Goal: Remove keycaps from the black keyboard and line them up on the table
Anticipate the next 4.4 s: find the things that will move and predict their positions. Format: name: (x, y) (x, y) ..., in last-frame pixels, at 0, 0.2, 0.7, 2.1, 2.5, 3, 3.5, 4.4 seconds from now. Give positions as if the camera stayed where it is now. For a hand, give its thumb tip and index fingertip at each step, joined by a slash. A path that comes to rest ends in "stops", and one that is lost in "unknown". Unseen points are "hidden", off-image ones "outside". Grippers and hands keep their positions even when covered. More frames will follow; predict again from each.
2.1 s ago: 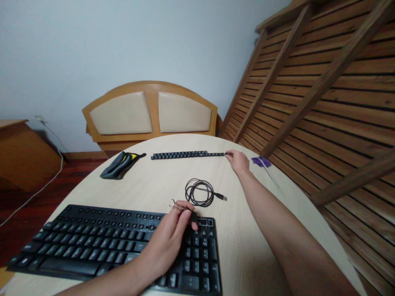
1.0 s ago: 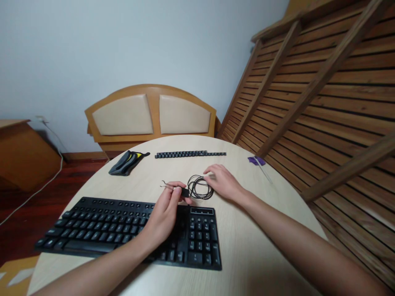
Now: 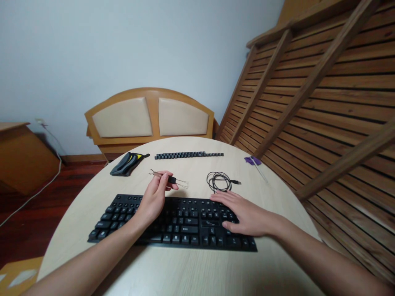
black keyboard: (174, 221) (196, 219) (219, 216) (225, 214) stops
wire keycap puller with black handle: (172, 179) (172, 179) (165, 178) (156, 185) (162, 188) (158, 193) (158, 194) (159, 190)
coiled black USB cable: (219, 182) (229, 179) (241, 176) (238, 175) stops
left hand: (169, 172)/(172, 175) (169, 172)/(172, 175) (168, 172)/(170, 177) (156, 180)/(155, 178) (154, 211)/(158, 195) (155, 216)/(155, 203) (157, 214)/(154, 205) (156, 217)/(162, 203)
right hand: (225, 226)/(211, 200) (241, 219)/(225, 197) (250, 197)/(243, 193) (151, 191)/(152, 193) (154, 193)/(154, 197) (152, 200)/(147, 198) (152, 202)/(148, 203) (150, 198)/(152, 197)

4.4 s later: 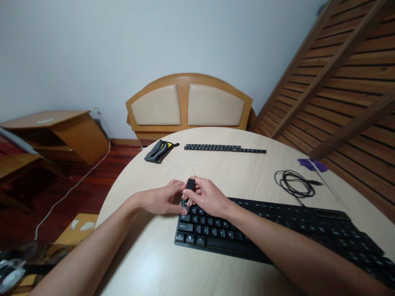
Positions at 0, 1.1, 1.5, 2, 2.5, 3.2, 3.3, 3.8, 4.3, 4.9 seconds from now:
wire keycap puller with black handle: (191, 185) (166, 186) (173, 185) (176, 174) (179, 176) (180, 177) (179, 177) (178, 175) (171, 169) (175, 173)
wide black keycap: hidden hidden hidden hidden hidden (191, 200) (191, 200) (191, 197) (188, 180) (189, 153)
left hand: (187, 214)/(192, 199) (171, 187)/(167, 193) (177, 184)/(177, 191) (177, 173)/(180, 178) (184, 176)/(186, 181) (185, 176)/(186, 185) (184, 176)/(186, 183) (184, 174)/(185, 181) (176, 166)/(178, 175) (179, 168)/(182, 177)
right hand: (181, 192)/(184, 191) (185, 214)/(185, 202) (188, 200)/(190, 194) (192, 198)/(194, 189) (191, 198)/(192, 193) (191, 197)/(191, 194) (191, 198)/(191, 194) (192, 197)/(193, 196) (190, 184)/(190, 183) (190, 154)/(191, 153)

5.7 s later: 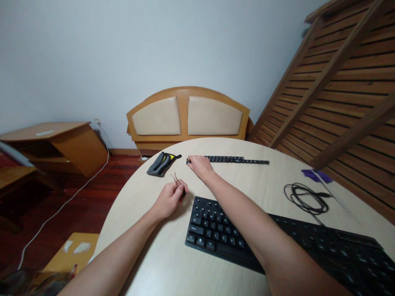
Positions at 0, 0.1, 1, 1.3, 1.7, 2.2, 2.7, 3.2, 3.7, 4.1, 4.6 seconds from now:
wire keycap puller with black handle: (181, 190) (181, 190) (191, 197) (193, 200) (193, 200) (191, 199) (190, 199) (190, 199) (189, 195) (189, 194) (189, 192)
small black keycap: hidden hidden hidden hidden hidden (200, 218) (200, 218) (200, 216) (206, 205) (201, 173) (196, 166)
left hand: (185, 184)/(188, 193) (186, 184)/(188, 194) (194, 195)/(197, 198) (198, 200)/(200, 204) (198, 197)/(200, 205) (193, 189)/(195, 200) (192, 190)/(195, 200) (191, 189)/(193, 199) (193, 187)/(194, 193) (191, 185)/(193, 191) (190, 185)/(193, 191)

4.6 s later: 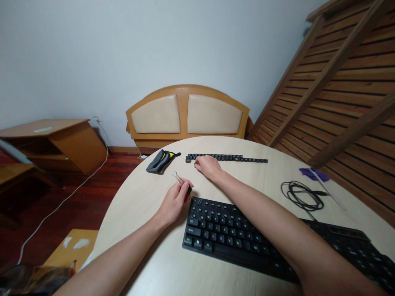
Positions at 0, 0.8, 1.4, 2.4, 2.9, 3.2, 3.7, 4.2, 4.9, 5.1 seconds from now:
wire keycap puller with black handle: (188, 188) (189, 190) (190, 190) (201, 192) (194, 189) (192, 190) (194, 192) (198, 196) (198, 200) (197, 200)
left hand: (189, 182)/(192, 187) (191, 182)/(194, 189) (192, 183)/(194, 189) (203, 180)/(205, 188) (195, 180)/(199, 189) (197, 187)/(197, 191) (202, 195)/(199, 197) (207, 201)/(202, 199) (206, 206)/(200, 204) (206, 208)/(200, 205)
right hand: (196, 165)/(197, 164) (193, 161)/(194, 160) (192, 162)/(194, 159) (219, 226)/(210, 206) (217, 222)/(208, 202) (218, 221)/(209, 203) (217, 220)/(209, 215) stops

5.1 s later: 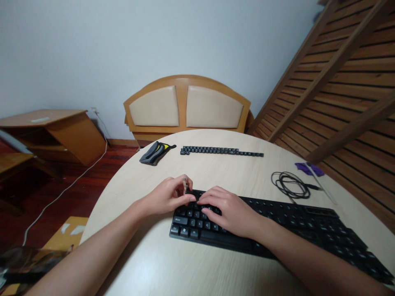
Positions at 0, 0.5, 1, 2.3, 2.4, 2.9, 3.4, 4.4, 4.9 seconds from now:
small black keycap: hidden hidden hidden (191, 208) (191, 208) (193, 206) (193, 204) (199, 195) (202, 171)
left hand: (195, 198)/(190, 195) (193, 197)/(191, 196) (196, 188)/(191, 194) (196, 185)/(195, 194) (195, 184)/(195, 195) (190, 178)/(193, 191) (189, 178)/(192, 189) (185, 172)/(188, 182) (188, 175)/(192, 183)
right hand: (204, 211)/(197, 207) (204, 211)/(196, 206) (203, 210)/(197, 207) (198, 213)/(197, 206) (197, 211)/(197, 205) (198, 209)/(195, 206) (198, 208)/(194, 204) (202, 199)/(198, 196) (204, 173)/(203, 172)

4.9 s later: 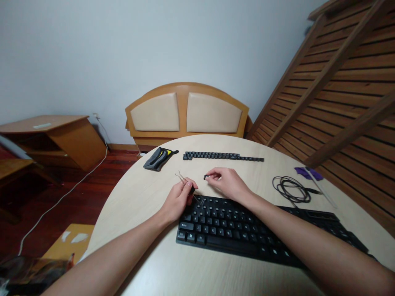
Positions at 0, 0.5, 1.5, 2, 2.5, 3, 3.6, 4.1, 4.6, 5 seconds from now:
small black keycap: (206, 177) (198, 157) (194, 158) stops
left hand: (193, 181)/(197, 189) (194, 183)/(198, 190) (195, 182)/(198, 189) (195, 182)/(198, 190) (196, 184)/(199, 190) (202, 194)/(200, 198) (203, 194)/(202, 200) (199, 189)/(201, 197) (202, 190)/(203, 195) (200, 186)/(199, 196)
right hand: (208, 179)/(206, 178) (199, 160)/(198, 158) (194, 160)/(193, 157) (194, 160)/(194, 156) (208, 184)/(203, 179) (214, 209)/(205, 206) (213, 210)/(206, 210) (210, 217)/(208, 213) stops

